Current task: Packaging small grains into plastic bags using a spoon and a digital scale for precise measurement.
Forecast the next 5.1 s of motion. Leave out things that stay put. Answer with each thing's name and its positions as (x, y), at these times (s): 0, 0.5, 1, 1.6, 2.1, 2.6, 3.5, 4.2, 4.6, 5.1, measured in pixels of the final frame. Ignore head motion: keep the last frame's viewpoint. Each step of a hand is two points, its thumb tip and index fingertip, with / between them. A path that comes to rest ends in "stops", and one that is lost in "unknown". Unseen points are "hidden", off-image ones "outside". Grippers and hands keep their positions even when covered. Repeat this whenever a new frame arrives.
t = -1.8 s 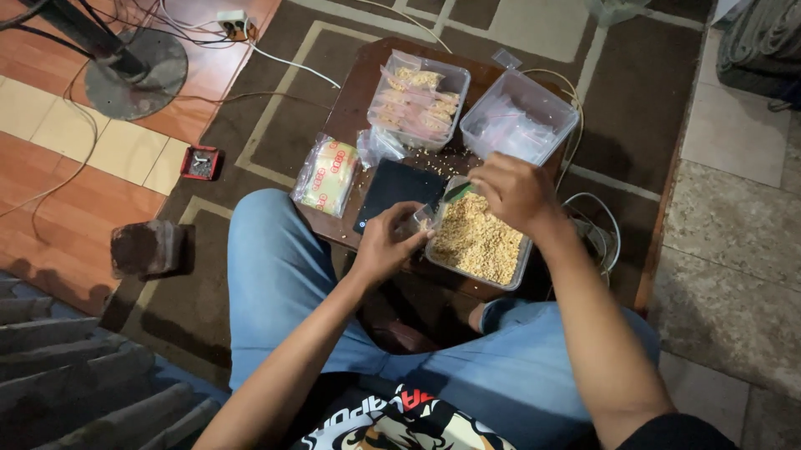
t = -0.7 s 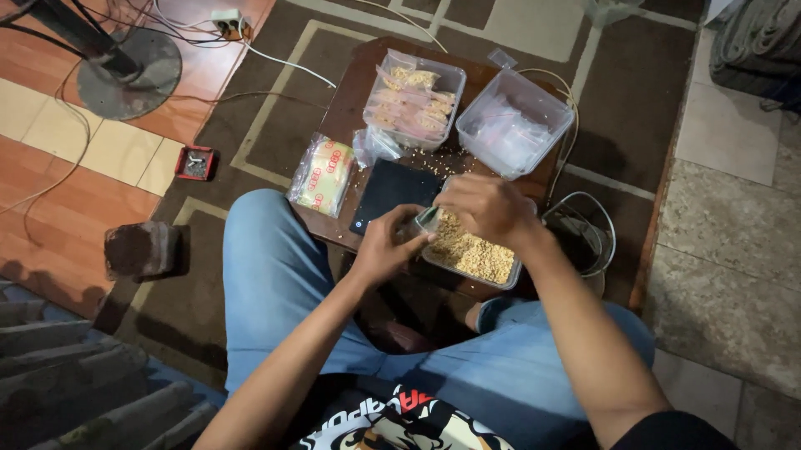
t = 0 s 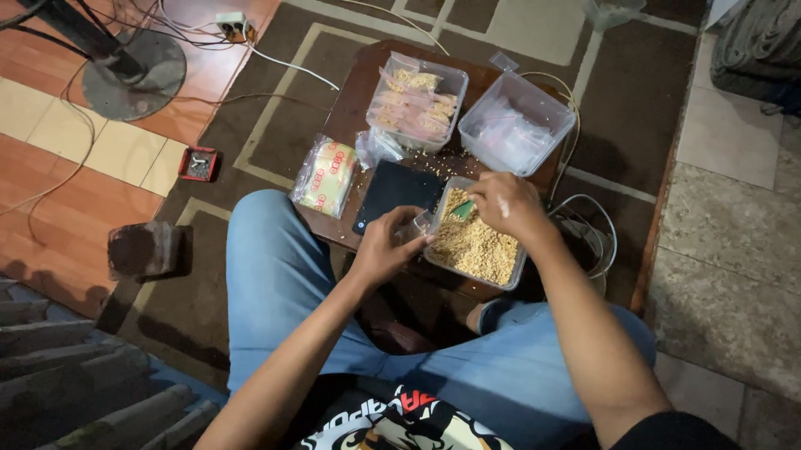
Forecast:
green plastic spoon: (466, 207) (453, 209) (461, 196) (466, 210) (431, 219) (454, 216) (427, 216) (464, 214) stops
right hand: (475, 200)/(469, 200) (469, 200)/(462, 198) (472, 184)/(471, 182) (479, 200)/(474, 200) (444, 210)/(436, 210) (462, 203)/(462, 203) (439, 211)/(435, 212) (471, 206)/(472, 209) (478, 195)/(474, 200) (477, 199)/(473, 202)

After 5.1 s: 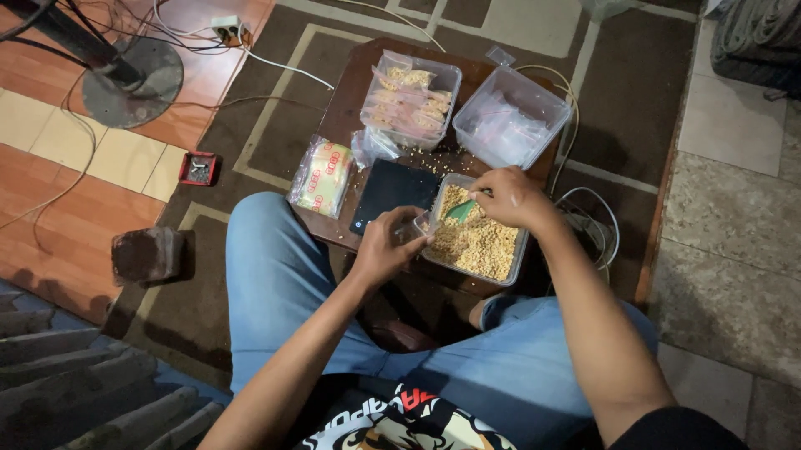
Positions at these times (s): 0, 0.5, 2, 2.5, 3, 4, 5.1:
green plastic spoon: (464, 209) (427, 210) (456, 211) (461, 204) (437, 200) (442, 205) (455, 205)
left hand: (433, 244)/(421, 216) (435, 241)/(420, 214) (426, 225)/(409, 203) (434, 239)/(419, 212) (432, 237)/(417, 208) (435, 241)/(420, 213) (431, 247)/(422, 218)
right hand: (476, 195)/(472, 198) (444, 196)/(440, 201) (461, 196)/(465, 196) (474, 191)/(469, 192) (457, 182)/(443, 182) (460, 194)/(452, 193) (473, 195)/(467, 192)

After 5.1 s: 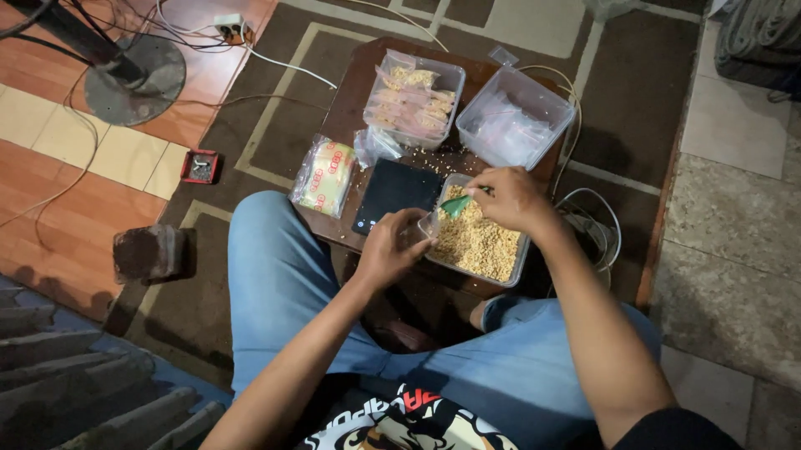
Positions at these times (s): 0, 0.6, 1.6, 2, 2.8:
green plastic spoon: (458, 204) (462, 212) (433, 209) (458, 211) (443, 211)
small clear plastic bag: (424, 228) (422, 222) (423, 224) (395, 197) (427, 223)
left hand: (434, 246)/(425, 217) (435, 237)/(419, 209) (436, 239)/(422, 213) (410, 206)/(391, 185) (441, 237)/(428, 210)
right hand: (476, 194)/(471, 191) (476, 199)/(480, 203) (456, 194)/(445, 196) (466, 204)/(470, 196) (458, 199)/(451, 200)

